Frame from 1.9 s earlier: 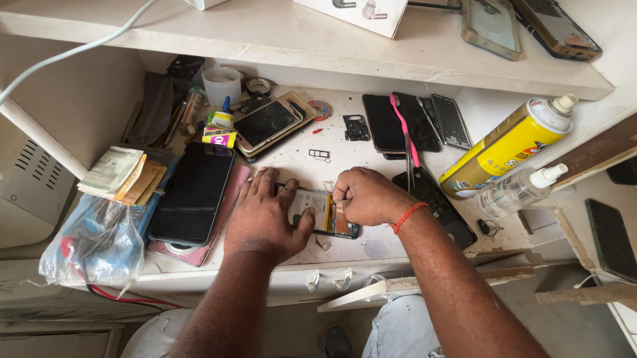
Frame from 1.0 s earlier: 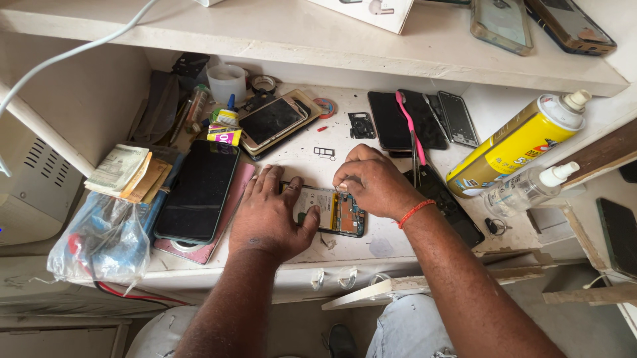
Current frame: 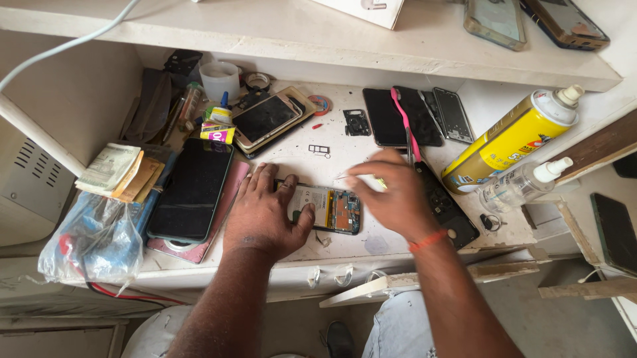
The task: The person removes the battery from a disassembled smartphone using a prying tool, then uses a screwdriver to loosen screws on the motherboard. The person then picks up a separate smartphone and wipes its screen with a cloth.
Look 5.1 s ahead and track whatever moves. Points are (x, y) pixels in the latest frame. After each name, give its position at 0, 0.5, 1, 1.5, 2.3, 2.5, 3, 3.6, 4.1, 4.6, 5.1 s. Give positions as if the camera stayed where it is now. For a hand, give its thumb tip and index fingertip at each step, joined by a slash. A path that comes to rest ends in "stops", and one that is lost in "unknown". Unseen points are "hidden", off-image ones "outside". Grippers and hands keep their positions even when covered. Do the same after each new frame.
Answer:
disassembled smartphone: (324, 209) (324, 209) (324, 209) (309, 196) (318, 214) stops
yellow-edged phone battery: (311, 205) (311, 205) (311, 205) (302, 201) (317, 219) stops
left hand: (309, 206)/(290, 175) (307, 206)/(288, 175) (305, 207)/(288, 176) (286, 213)/(277, 190) (305, 218)/(286, 228) (306, 214)/(290, 226) (307, 213)/(294, 223) (300, 204)/(292, 213) (300, 204)/(290, 213) (302, 203)/(291, 214) (289, 207)/(296, 187)
right hand: (349, 182)/(352, 175) (431, 196)/(439, 187) (355, 237)/(363, 220) (346, 202)/(344, 192) (336, 201)/(338, 192) (336, 202)/(340, 190) (338, 205)/(343, 190) (340, 220)/(331, 216) (343, 204)/(336, 197) (346, 221)/(340, 217) (344, 216)/(341, 215)

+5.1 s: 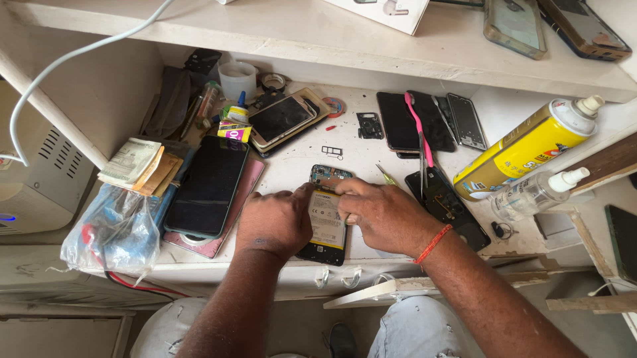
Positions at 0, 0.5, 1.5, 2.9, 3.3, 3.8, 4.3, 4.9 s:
yellow-edged phone battery: (327, 219) (326, 219) (327, 217) (331, 210) (336, 215) (424, 191) (421, 193) (416, 194)
right hand: (354, 218)/(350, 217) (363, 218)/(355, 215) (363, 216)/(356, 213) (354, 205)/(355, 200) (357, 218)/(358, 214) (444, 192)/(455, 181) (434, 188)/(439, 178) (410, 200)/(416, 188)

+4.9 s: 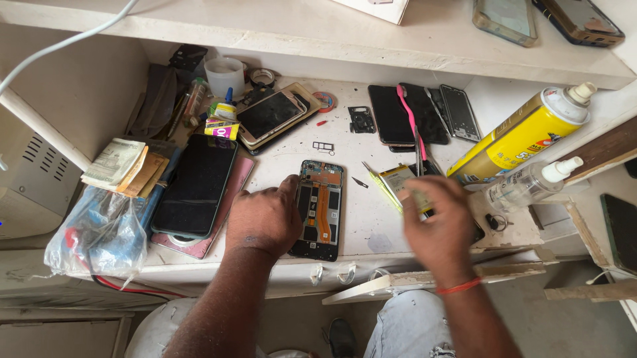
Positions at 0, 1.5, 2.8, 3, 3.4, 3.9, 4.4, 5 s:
disassembled smartphone: (318, 210) (325, 204) (321, 197) stops
green precision screwdriver: (384, 187) (388, 191) (401, 213) (374, 183) (372, 200) (379, 203) (351, 194) (336, 208)
left hand: (288, 200)/(293, 182) (297, 204)/(298, 180) (295, 200)/(294, 174) (294, 200)/(294, 185) (321, 252)/(293, 190) (313, 248)/(284, 210) (311, 252)/(283, 234) (312, 250)/(285, 232)
right hand: (404, 194)/(410, 182) (397, 200)/(397, 188) (404, 212)/(403, 206) (383, 201)/(384, 190) (361, 203)/(361, 193) (380, 205)/(375, 196) (358, 201)/(382, 168) (340, 211)/(356, 185)

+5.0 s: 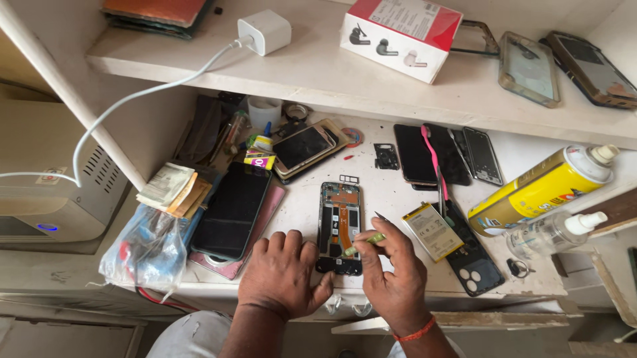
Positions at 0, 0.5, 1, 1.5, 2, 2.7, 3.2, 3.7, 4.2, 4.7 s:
green precision screwdriver: (362, 245) (358, 241) (360, 238) (352, 239) (351, 238) (351, 238) (357, 237) stops
left hand: (329, 279)/(304, 258) (331, 276)/(310, 242) (332, 277)/(322, 234) stops
right hand: (361, 243)/(378, 219) (346, 251)/(365, 215) (347, 248)/(365, 211) (341, 247)/(353, 214) (338, 248)/(350, 213) (343, 250)/(354, 209) (350, 246)/(360, 207) (352, 247)/(358, 204) (352, 243)/(358, 208) (345, 243)/(358, 207)

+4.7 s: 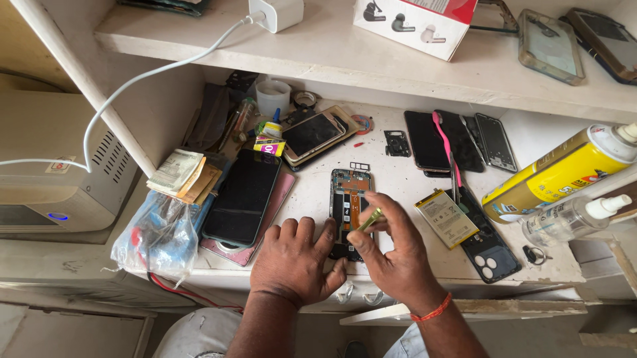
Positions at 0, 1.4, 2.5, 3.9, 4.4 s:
left hand: (342, 265)/(329, 221) (345, 265)/(320, 243) stops
right hand: (357, 231)/(370, 194) (370, 225)/(384, 187) (369, 224)/(381, 187) (363, 232)/(388, 187) (367, 227)/(391, 187)

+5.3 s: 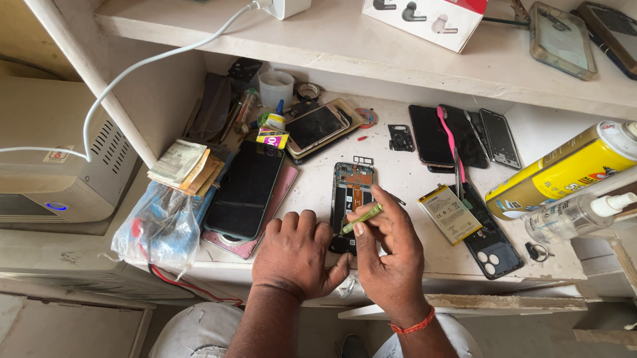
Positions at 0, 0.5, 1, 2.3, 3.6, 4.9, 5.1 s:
green precision screwdriver: (360, 220) (355, 216) (341, 213) (351, 212) stops
left hand: (344, 262)/(320, 238) (344, 262)/(319, 237) (340, 263)/(313, 226) (339, 258)/(333, 209) (331, 256)/(332, 204) (328, 257)/(327, 209) (328, 257)/(322, 212)
right hand: (358, 227)/(376, 188) (354, 223)/(367, 183) (331, 223)/(336, 188) (348, 222)/(349, 177) (355, 217)/(354, 178) (349, 223)/(349, 182) (346, 222)/(345, 185)

